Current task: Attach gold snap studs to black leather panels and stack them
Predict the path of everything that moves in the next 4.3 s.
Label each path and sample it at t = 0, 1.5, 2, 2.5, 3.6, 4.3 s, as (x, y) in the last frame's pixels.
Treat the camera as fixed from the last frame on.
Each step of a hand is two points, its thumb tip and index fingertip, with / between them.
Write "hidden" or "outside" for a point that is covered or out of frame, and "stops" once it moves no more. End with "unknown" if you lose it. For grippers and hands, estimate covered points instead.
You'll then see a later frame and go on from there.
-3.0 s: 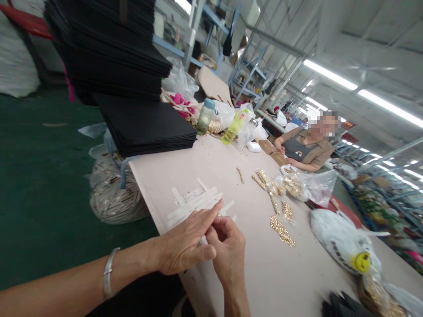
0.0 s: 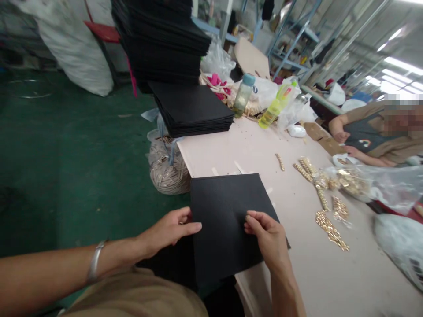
black leather panel: (231, 225) (289, 238) (270, 236) (269, 237) (263, 229) (272, 247)
gold snap stud post: (246, 220) hidden hidden (262, 241) hidden hidden
gold snap stud cap: hidden hidden hidden (326, 230) (261, 239) (261, 247)
left hand: (203, 224)/(197, 226) (234, 234)/(274, 230) (231, 254)/(261, 245) (244, 273)/(261, 248) (247, 275)/(258, 251) (241, 249)/(258, 265)

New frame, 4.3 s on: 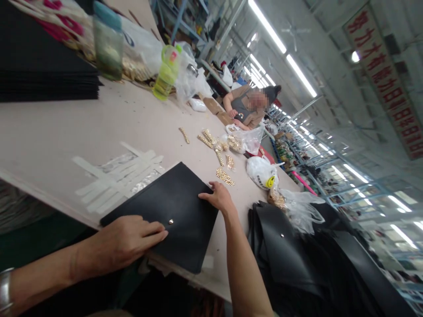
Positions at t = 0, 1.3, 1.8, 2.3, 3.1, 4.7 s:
black leather panel: (171, 216) (291, 251) (255, 225) hidden hidden hidden
black leather panel: (36, 57) (36, 57) (36, 57) (36, 57) (36, 57) outside
gold snap stud cap: (171, 221) (286, 235) hidden hidden hidden hidden
gold snap stud post: hidden (166, 217) (148, 205) (130, 193) hidden hidden
left hand: (144, 237)/(166, 238) (171, 224)/(185, 191) (153, 225)/(168, 189) (130, 204)/(142, 164) (129, 203)/(147, 163) outside
right hand: (198, 196)/(208, 184) (314, 241)/(320, 238) (156, 219)/(150, 215) (132, 195)/(134, 195) (141, 196)/(132, 199) unknown

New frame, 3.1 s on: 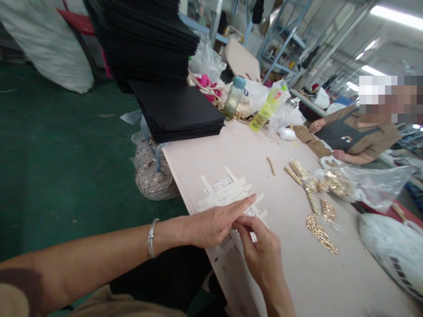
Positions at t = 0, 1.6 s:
left hand: (232, 227)/(257, 197) (189, 125)/(185, 122)

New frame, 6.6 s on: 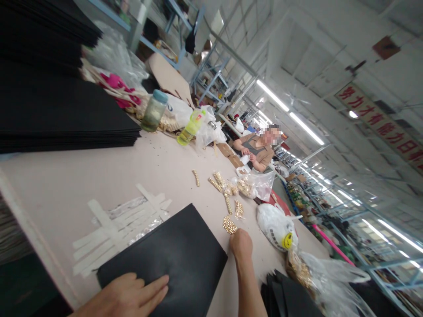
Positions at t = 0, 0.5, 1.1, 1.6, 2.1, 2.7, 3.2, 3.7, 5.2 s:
black leather panel: hidden hidden (163, 285) (159, 287) (164, 276) (161, 293) outside outside outside
gold snap stud cap: hidden hidden hidden (171, 286) (166, 286) (163, 288) (184, 307) outside hidden
right hand: (237, 235)/(236, 238) (240, 242)/(236, 243) (240, 242)/(237, 245) (174, 287)/(171, 291) (171, 286)/(168, 289) (169, 288)/(172, 282) (226, 295)/(229, 270) outside (154, 270)/(152, 261)

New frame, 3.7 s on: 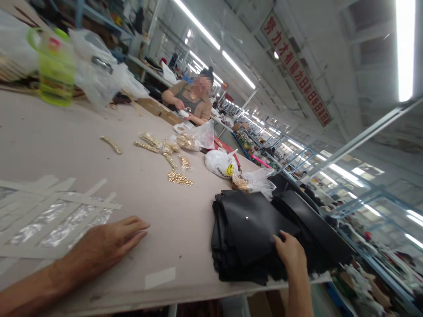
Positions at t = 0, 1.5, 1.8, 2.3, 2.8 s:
black leather panel: (254, 225) (169, 213) stops
left hand: (144, 232)/(148, 232) outside/(60, 194) outside/(47, 197) outside/(31, 197) outside
right hand: (278, 233)/(281, 228) (44, 249)/(40, 245) (30, 253)/(27, 252) (2, 256)/(9, 241) outside

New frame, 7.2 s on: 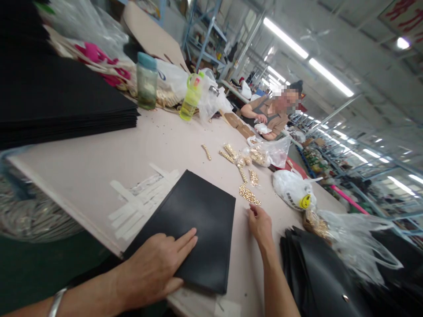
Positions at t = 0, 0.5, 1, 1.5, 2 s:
gold snap stud cap: hidden (244, 198) (197, 235) (192, 239) (195, 239)
left hand: (176, 275)/(196, 242) (189, 280)/(194, 245) (190, 283)/(191, 249) (189, 279)/(192, 247) (189, 282)/(189, 253)
right hand: (250, 210)/(249, 206) (247, 200)/(246, 200) (200, 232)/(201, 234) (195, 238)/(193, 243) (197, 238)/(199, 237)

